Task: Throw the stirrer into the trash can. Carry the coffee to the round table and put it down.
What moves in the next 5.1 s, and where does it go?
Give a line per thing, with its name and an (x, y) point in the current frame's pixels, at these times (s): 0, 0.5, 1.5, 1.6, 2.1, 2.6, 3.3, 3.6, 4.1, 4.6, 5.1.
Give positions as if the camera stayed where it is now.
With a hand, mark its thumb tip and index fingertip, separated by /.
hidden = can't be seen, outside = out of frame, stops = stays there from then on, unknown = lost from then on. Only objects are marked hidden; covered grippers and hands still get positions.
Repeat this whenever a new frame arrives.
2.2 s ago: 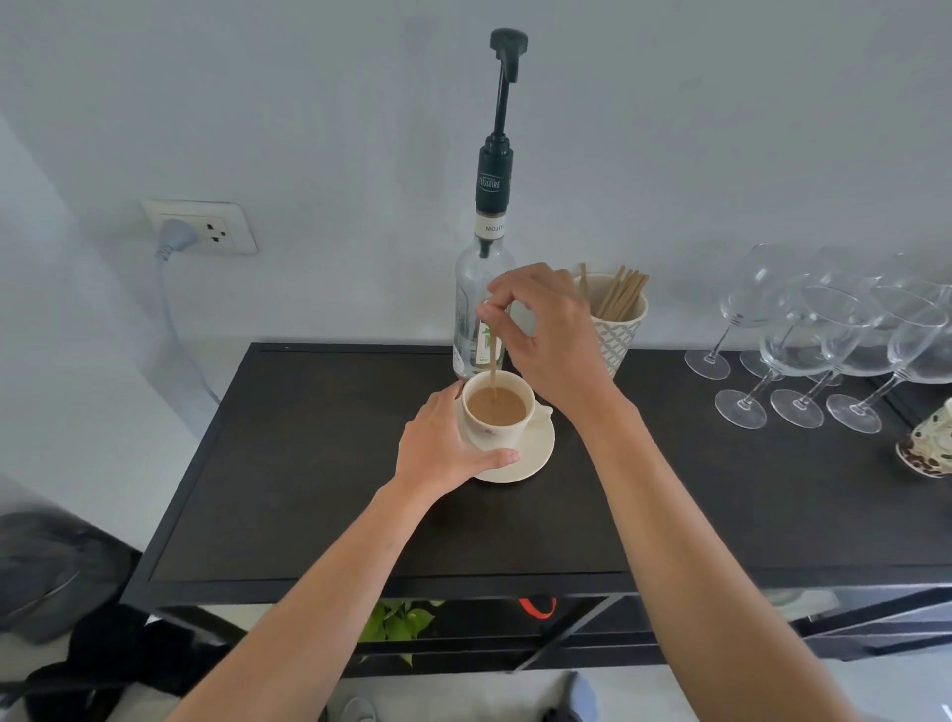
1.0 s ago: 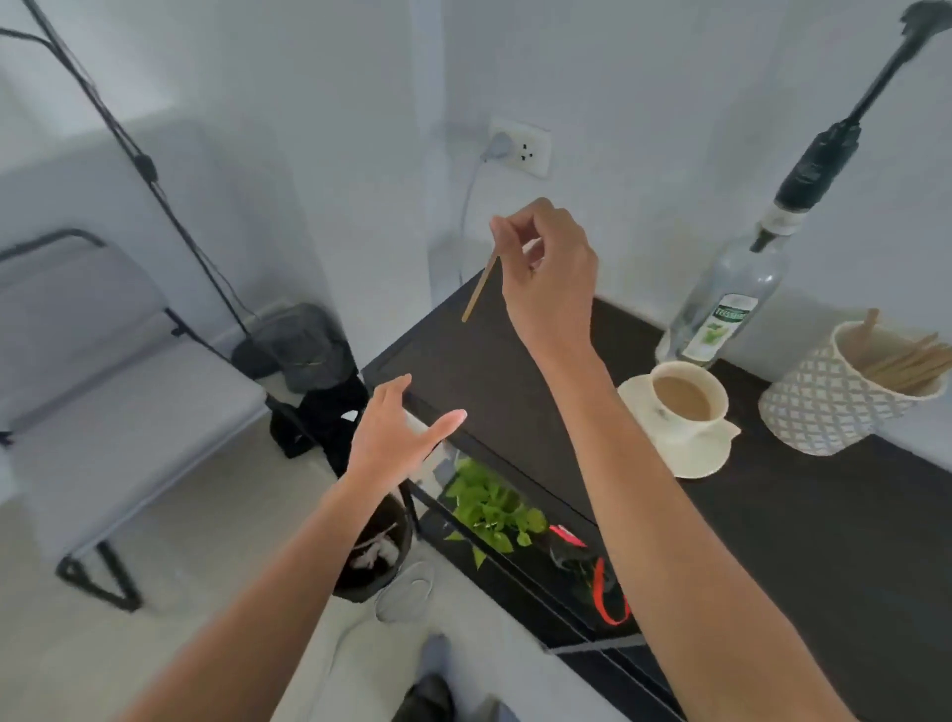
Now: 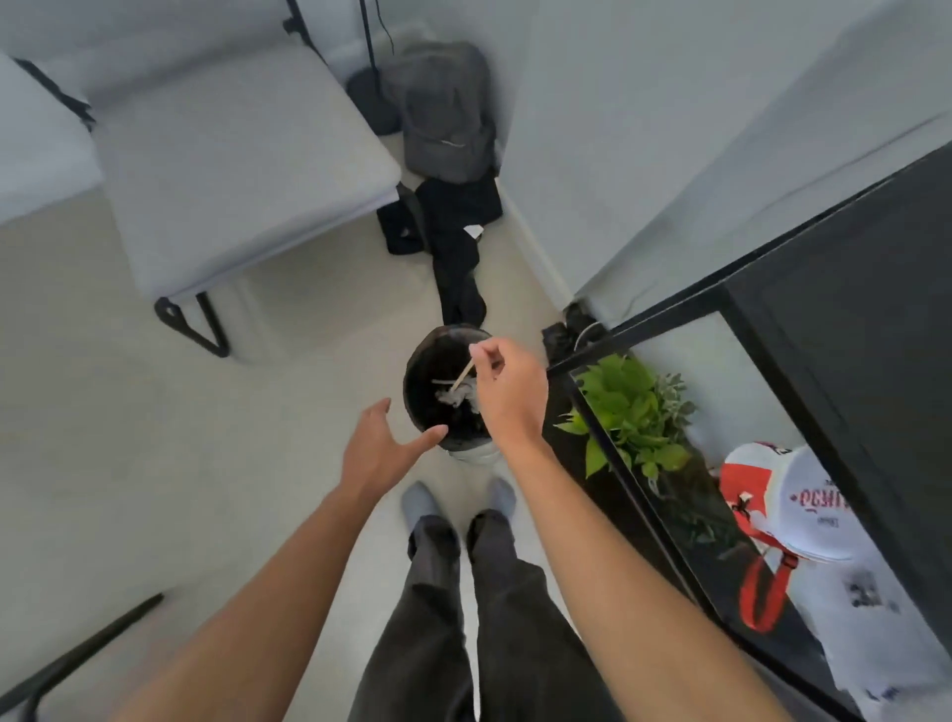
wooden stirrer: (463, 374) (466, 404) (459, 431) (459, 431) (459, 431) (459, 431) hidden hidden hidden hidden hidden
left hand: (445, 425)/(385, 398) (441, 441)/(401, 422) (421, 419)/(414, 426) (422, 417)/(414, 426) (430, 418)/(413, 433) (407, 351)/(383, 347) outside outside outside outside outside
right hand: (478, 344)/(475, 353) (475, 390)/(475, 390) (452, 440)/(455, 430) (451, 439)/(455, 431) (449, 431)/(457, 419) (442, 377)/(451, 367) outside outside unknown

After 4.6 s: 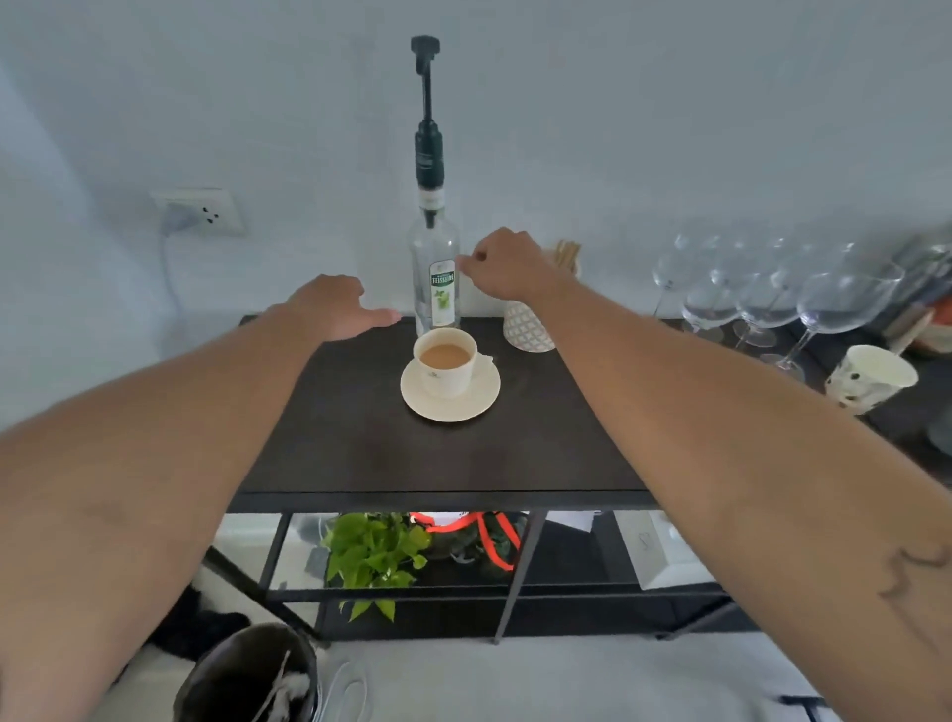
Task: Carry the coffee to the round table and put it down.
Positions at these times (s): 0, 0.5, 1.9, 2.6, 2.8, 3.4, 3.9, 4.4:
white coffee cup: (446, 362) (446, 362) (427, 398) (416, 421) (414, 419) (411, 422) (386, 420) (258, 443)
white saucer: (451, 389) (451, 389) (437, 432) (427, 455) (426, 455) (423, 457) (401, 457) (295, 477)
left hand: (397, 313)/(357, 289) (419, 405)/(384, 350) (423, 469)/(390, 398) (415, 493)/(376, 412) (417, 494)/(381, 409) (420, 490)/(371, 402) (398, 492)/(340, 397) (293, 525)/(204, 430)
right hand: (461, 258)/(482, 286) (498, 385)/(503, 362) (452, 468)/(477, 398) (441, 490)/(465, 405) (438, 493)/(467, 401) (429, 493)/(459, 393) (409, 493)/(438, 384) (311, 518)/(325, 393)

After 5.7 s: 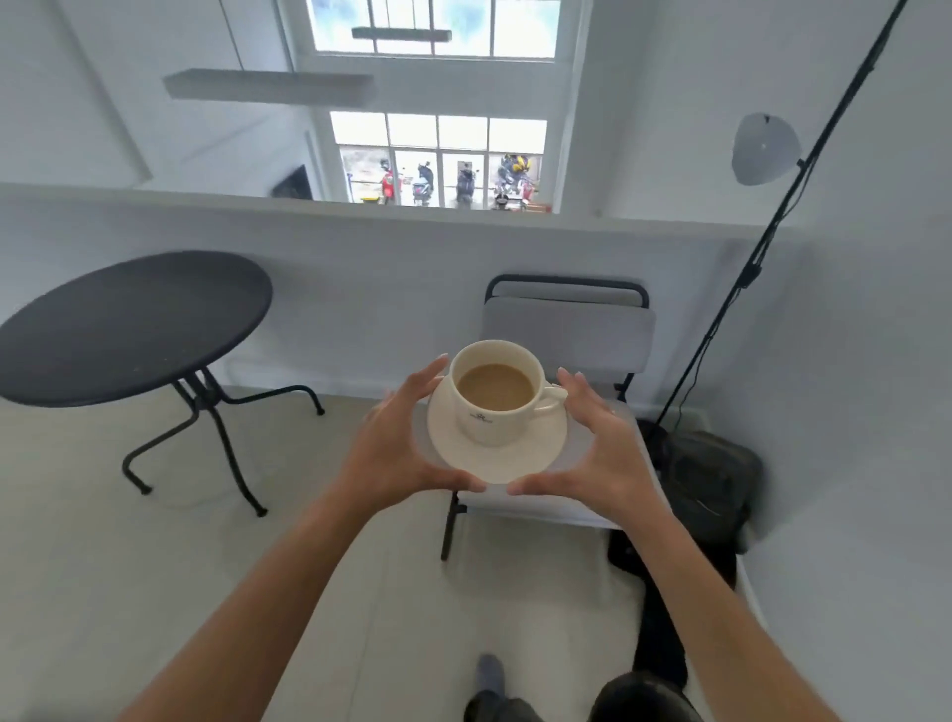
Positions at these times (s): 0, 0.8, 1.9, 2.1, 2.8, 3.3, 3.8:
white coffee cup: (495, 393) (247, 245) outside outside (21, 217) (50, 247) (78, 270)
white saucer: (497, 430) (259, 268) outside outside (20, 228) (45, 258) (77, 279)
left hand: (488, 486)/(448, 353) (265, 301)/(195, 230) outside outside outside (26, 277)/(29, 232) (60, 297)/(63, 255)
right hand: (502, 490)/(554, 366) (273, 285)/(290, 226) (1, 255)/(32, 206) outside/(27, 195) (20, 249)/(76, 215) (34, 275)/(99, 244) (69, 296)/(125, 263)

